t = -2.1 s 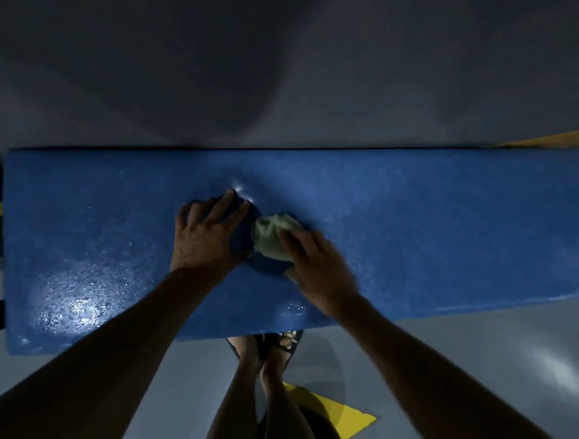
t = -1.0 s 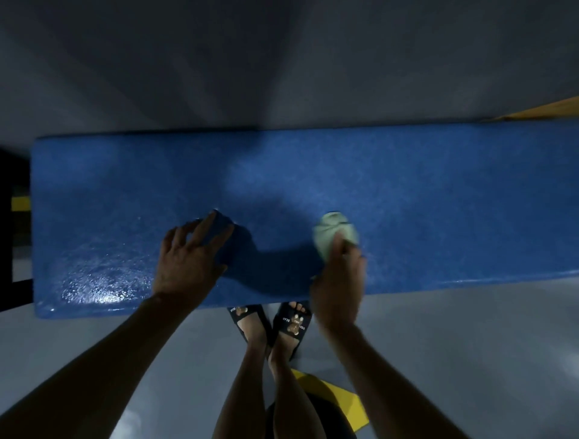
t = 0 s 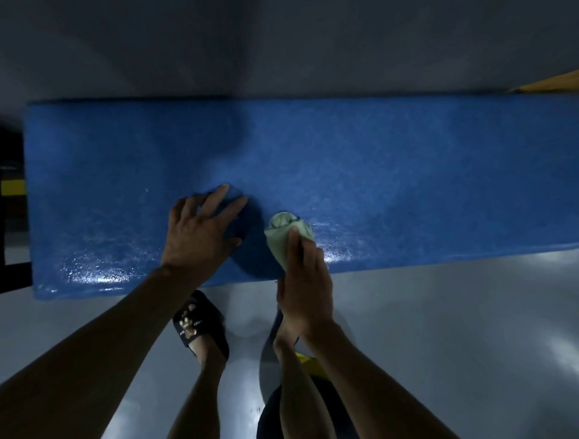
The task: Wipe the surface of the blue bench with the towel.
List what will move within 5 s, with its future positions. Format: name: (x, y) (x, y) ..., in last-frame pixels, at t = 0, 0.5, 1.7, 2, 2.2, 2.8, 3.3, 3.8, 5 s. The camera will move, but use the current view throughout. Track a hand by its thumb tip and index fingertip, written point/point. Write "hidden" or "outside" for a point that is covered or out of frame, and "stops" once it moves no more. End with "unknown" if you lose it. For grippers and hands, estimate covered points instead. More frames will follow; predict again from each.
light green towel: (287, 235) (363, 242) (309, 247) (180, 245) (186, 248) (156, 229) (171, 189) (275, 144) (265, 104)
left hand: (237, 240)/(240, 197) (170, 265)/(175, 225) (118, 268)/(122, 213) (118, 267)/(122, 214) (117, 266)/(122, 214) (119, 265)/(125, 215) (122, 263)/(126, 211) (110, 232)/(114, 177) (112, 242)/(115, 186)
right hand: (284, 275)/(294, 232) (336, 274)/(375, 241) (310, 278)/(323, 234) (175, 276)/(187, 235) (202, 282)/(193, 234) (173, 251)/(162, 214) (171, 223)/(180, 179) (270, 175)/(285, 139) (283, 132)/(275, 96)

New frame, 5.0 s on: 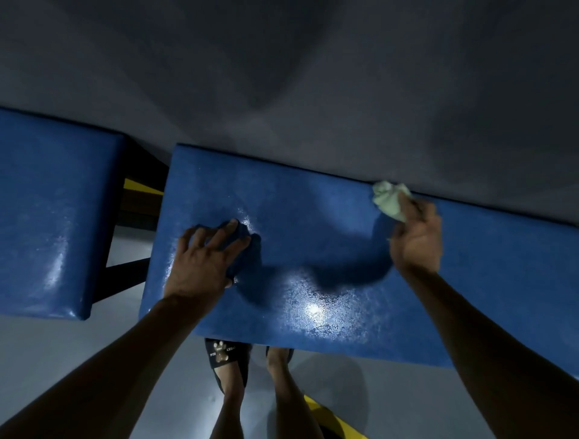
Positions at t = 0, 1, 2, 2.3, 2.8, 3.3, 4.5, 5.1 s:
light green towel: (391, 199) (298, 183) (257, 169) (326, 178) (242, 183) (198, 171) (196, 261) (194, 297)
left hand: (226, 290)/(241, 239) (227, 290)/(240, 239) (199, 256)/(211, 217) (171, 240)/(183, 202) (177, 237)/(186, 200) (178, 235)/(187, 199) (167, 256)/(176, 214) (150, 298)/(166, 264)
right hand: (403, 230)/(403, 196) (291, 212)/(306, 183) (256, 190)/(269, 165) (318, 196)/(333, 181) (270, 225)/(252, 175) (207, 198)/(209, 168) (201, 300)/(204, 257) (202, 334)/(204, 293)

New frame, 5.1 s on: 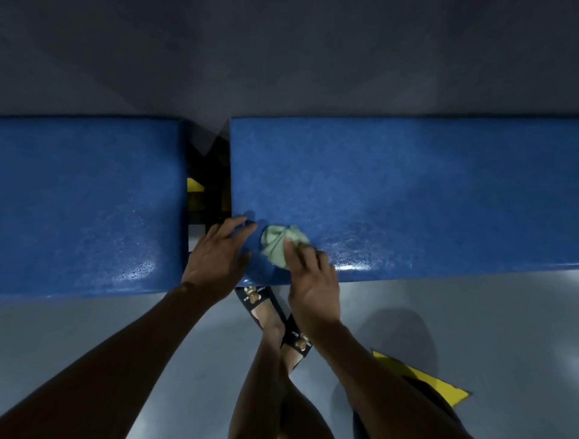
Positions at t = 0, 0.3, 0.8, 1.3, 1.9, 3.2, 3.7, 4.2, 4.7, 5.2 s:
light green towel: (283, 245) (392, 237) (354, 264) (294, 258) (220, 259) (232, 233) (232, 220) (256, 123) (269, 117) (219, 135)
left hand: (247, 252)/(252, 221) (237, 261)/(253, 229) (238, 268)/(254, 228) (218, 259)/(241, 226) (183, 254)/(202, 228) (199, 227)/(212, 205) (195, 213)/(212, 188) (183, 203)/(207, 178) (184, 206)/(201, 179) (185, 208)/(201, 183)
right hand: (299, 275)/(291, 240) (405, 267)/(404, 235) (364, 289)/(364, 254) (283, 288)/(290, 263) (213, 283)/(218, 252) (252, 247)/(237, 234) (241, 239)/(233, 221) (270, 128)/(265, 110) (266, 133)/(275, 119) (231, 138)/(214, 127)

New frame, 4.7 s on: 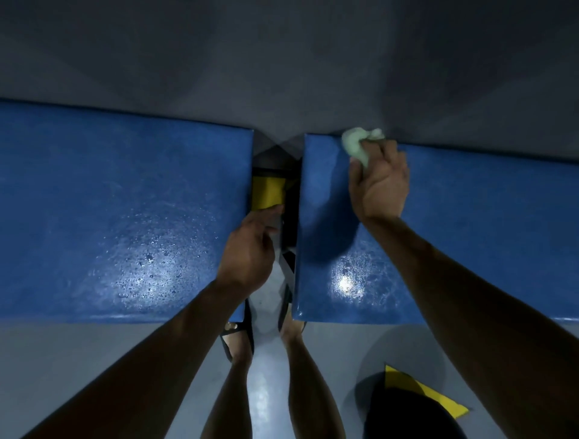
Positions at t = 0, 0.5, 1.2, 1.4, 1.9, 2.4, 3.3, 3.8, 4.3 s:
light green towel: (360, 144) (297, 154) (298, 180) (299, 309) (290, 300) (317, 312) (329, 276) (387, 280) (368, 293)
left hand: (258, 235)/(278, 206) (257, 237)/(274, 208) (239, 241)/(261, 220) (242, 245)/(264, 223) (250, 257)/(273, 238) (238, 267)/(268, 254) (281, 294)/(309, 290) (269, 309)/(294, 302) (204, 345)/(238, 331)
right hand: (356, 162)/(364, 145) (311, 161)/(292, 144) (318, 194)/(300, 179) (313, 314)/(291, 313) (294, 307)/(282, 304) (338, 323)/(309, 321) (330, 303)/(325, 279) (374, 310)/(385, 291) (370, 320)/(380, 297)

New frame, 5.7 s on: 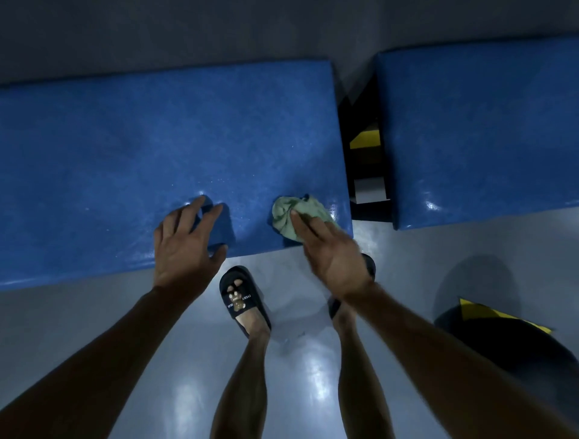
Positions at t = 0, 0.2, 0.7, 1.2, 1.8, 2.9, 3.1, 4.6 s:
light green towel: (299, 216) (361, 198) (252, 222) (301, 206) (284, 185) (289, 131) (258, 137) (299, 60)
left hand: (223, 249)/(216, 206) (223, 248)/(216, 204) (222, 248)/(215, 203) (224, 247)/(214, 202) (212, 245)/(212, 204) (199, 212)/(198, 152) stops
right hand: (307, 240)/(295, 215) (366, 220)/(364, 187) (257, 256)/(241, 220) (290, 231)/(296, 199) (270, 212)/(274, 178) (276, 156)/(283, 118) (266, 167)/(250, 130) (304, 70)/(302, 50)

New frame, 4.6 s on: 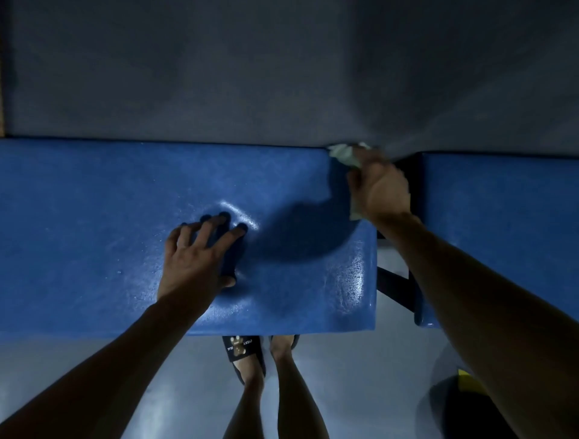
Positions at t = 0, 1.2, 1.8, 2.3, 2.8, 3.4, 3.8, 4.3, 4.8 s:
light green towel: (349, 159) (375, 171) (379, 215) (364, 205) (358, 293) (351, 305) (194, 321) (221, 287) (283, 266)
left hand: (232, 289)/(238, 229) (230, 290)/(237, 229) (231, 290)/(238, 229) (230, 289)/(236, 234) (169, 307)/(175, 268) (154, 311)/(164, 279) (136, 309)/(153, 279) (133, 301)/(142, 264) (137, 301)/(146, 263)
right hand: (353, 170)/(353, 149) (383, 164)/(380, 163) (375, 230)/(385, 213) (360, 216)/(373, 191) (350, 318)/(365, 289) (344, 327)/(358, 297) (191, 348)/(189, 310) (198, 307)/(223, 278) (261, 279)/(287, 255)

